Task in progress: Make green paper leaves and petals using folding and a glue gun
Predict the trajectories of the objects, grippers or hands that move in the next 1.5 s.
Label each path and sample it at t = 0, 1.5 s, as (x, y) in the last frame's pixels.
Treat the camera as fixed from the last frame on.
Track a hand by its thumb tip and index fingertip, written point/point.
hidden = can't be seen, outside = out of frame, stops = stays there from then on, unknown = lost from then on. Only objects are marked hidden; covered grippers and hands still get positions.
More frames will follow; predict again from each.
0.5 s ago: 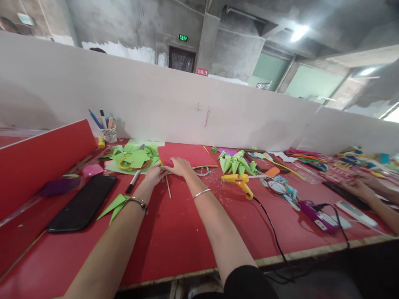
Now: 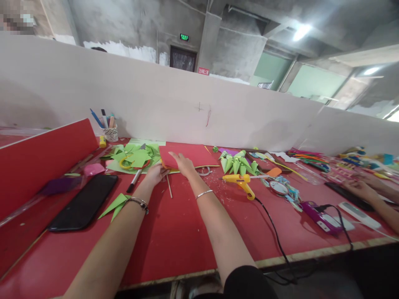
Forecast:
right hand: (178, 162)/(170, 153) (165, 159)/(167, 165)

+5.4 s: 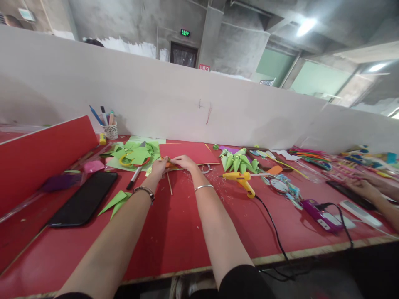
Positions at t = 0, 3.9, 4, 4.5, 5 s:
green paper sheet: hidden (187, 158) (184, 157) (163, 149) (168, 150)
stack of red and orange paper: (189, 154) (198, 151) stops
left hand: (167, 156)/(168, 156) (171, 149)/(171, 154) stops
right hand: (170, 161)/(170, 163) (168, 153)/(162, 149) (169, 152)/(163, 148) (171, 149)/(166, 146) (172, 146)/(168, 146)

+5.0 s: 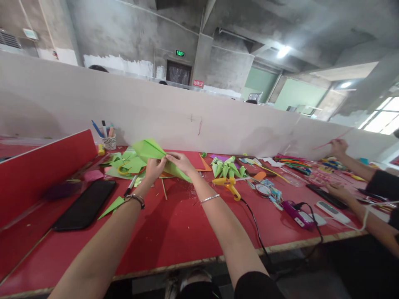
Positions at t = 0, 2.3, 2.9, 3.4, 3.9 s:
green paper sheet: (163, 159) (173, 246) (170, 226) (190, 218) (190, 217)
green paper sheet: (147, 150) (180, 170) stops
left hand: (166, 157)/(164, 166) (136, 284)/(148, 245) (143, 244)/(145, 241) (166, 249)/(171, 237) (133, 237)/(140, 228)
right hand: (167, 156)/(163, 156) (214, 249)/(205, 249) (213, 237)/(219, 221) (187, 247)/(186, 222) (198, 225)/(198, 215)

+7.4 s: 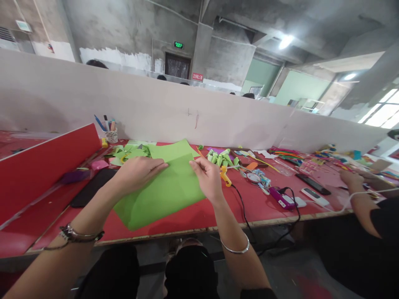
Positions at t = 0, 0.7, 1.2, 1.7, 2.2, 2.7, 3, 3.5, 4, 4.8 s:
green paper sheet: (163, 193) (170, 190) (169, 192) (163, 201) (169, 201) (170, 212) (169, 207) (169, 204) (171, 203) (175, 199)
left hand: (166, 166)/(153, 175) (167, 166)/(157, 176) (166, 167)/(156, 175) (171, 172)/(165, 175) (167, 179)/(163, 182) (172, 186)/(169, 192) (168, 186)/(164, 189) (167, 189)/(168, 184) (162, 220)/(166, 201) (149, 225)/(156, 201)
right hand: (191, 162)/(197, 173) (195, 162)/(200, 174) (195, 162)/(197, 174) (175, 171)/(172, 172) (185, 173)/(184, 177) (174, 186)/(174, 188) (174, 186)/(175, 185) (173, 184)/(174, 185) (172, 184)/(174, 185) (159, 208)/(155, 204)

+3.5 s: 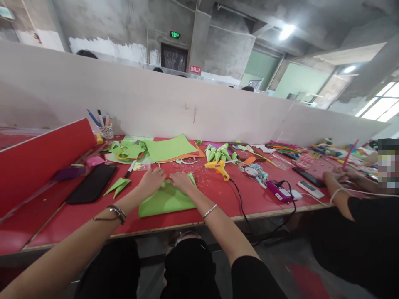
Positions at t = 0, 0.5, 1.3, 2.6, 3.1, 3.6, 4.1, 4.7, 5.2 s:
green paper sheet: (167, 199) (169, 198) (173, 193) (171, 194) (165, 188) (179, 200) (175, 199) (159, 208) (164, 207)
left hand: (165, 184)/(166, 180) (160, 215)/(164, 196) (147, 220)/(154, 196) (160, 221)/(169, 203) (172, 199)/(172, 199) (159, 182)/(155, 188) (165, 177)/(159, 181) (154, 179)/(147, 188) (163, 179)/(157, 184)
right hand: (171, 180)/(172, 180) (170, 180)/(172, 180) (157, 203)/(153, 199) (185, 218)/(183, 196) (181, 196)/(183, 199) (190, 186)/(190, 190) (188, 177)/(187, 180) (197, 176)/(196, 179) (178, 179)/(179, 180)

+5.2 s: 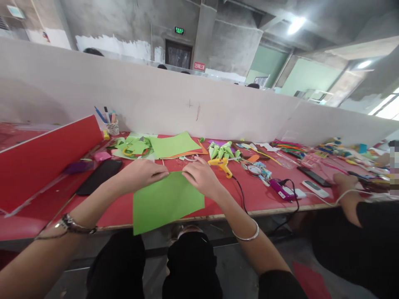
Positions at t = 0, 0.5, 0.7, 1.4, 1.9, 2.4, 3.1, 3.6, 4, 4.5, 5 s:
green paper sheet: (167, 201) (182, 192) (170, 192) (179, 175) (166, 163) (162, 170) (168, 185) (178, 179) (185, 179) (169, 188) (167, 179)
left hand: (167, 174)/(161, 179) (174, 167)/(171, 171) (176, 166)/(172, 169) (154, 174)/(158, 172) (161, 163)/(156, 171) (175, 171)/(170, 174) (175, 167)/(170, 176) (139, 157)/(132, 145) (169, 137)/(166, 150) (167, 144)/(159, 154) (168, 144)/(163, 153)
right hand: (181, 174)/(182, 176) (178, 169)/(181, 175) (179, 168)/(178, 172) (206, 159)/(203, 165) (172, 175)/(180, 168) (160, 188)/(164, 169) (175, 169)/(174, 167) (201, 153)/(205, 160) (210, 149)/(208, 156) (208, 157)/(216, 169) (208, 160)/(214, 173)

